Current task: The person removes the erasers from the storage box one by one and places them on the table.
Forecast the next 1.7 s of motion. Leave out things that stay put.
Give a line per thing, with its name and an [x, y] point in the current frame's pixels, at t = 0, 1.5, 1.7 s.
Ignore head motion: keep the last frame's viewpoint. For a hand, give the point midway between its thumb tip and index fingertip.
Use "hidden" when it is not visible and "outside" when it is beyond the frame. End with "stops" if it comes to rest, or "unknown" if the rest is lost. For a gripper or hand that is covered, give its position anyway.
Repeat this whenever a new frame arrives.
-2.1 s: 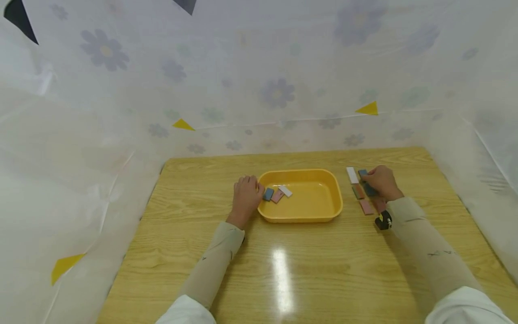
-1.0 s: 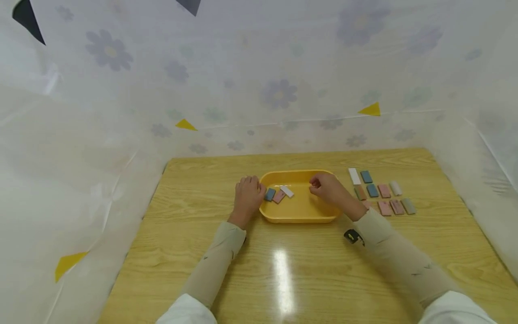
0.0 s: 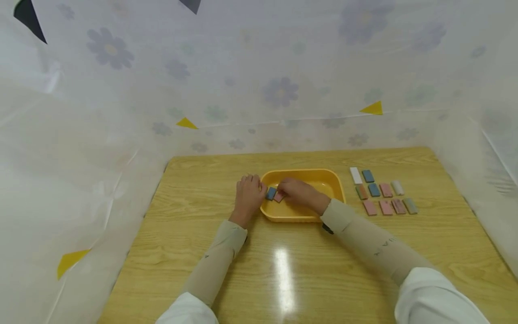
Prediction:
pink eraser: [279, 196] [280, 186] [287, 180]
right hand: [282, 195] [286, 188] [292, 182]

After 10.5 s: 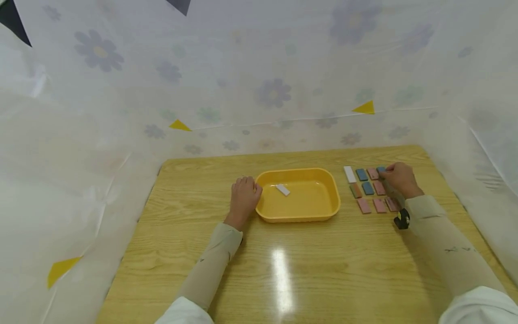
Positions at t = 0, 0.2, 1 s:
right hand: [389, 175] [387, 176] [331, 172]

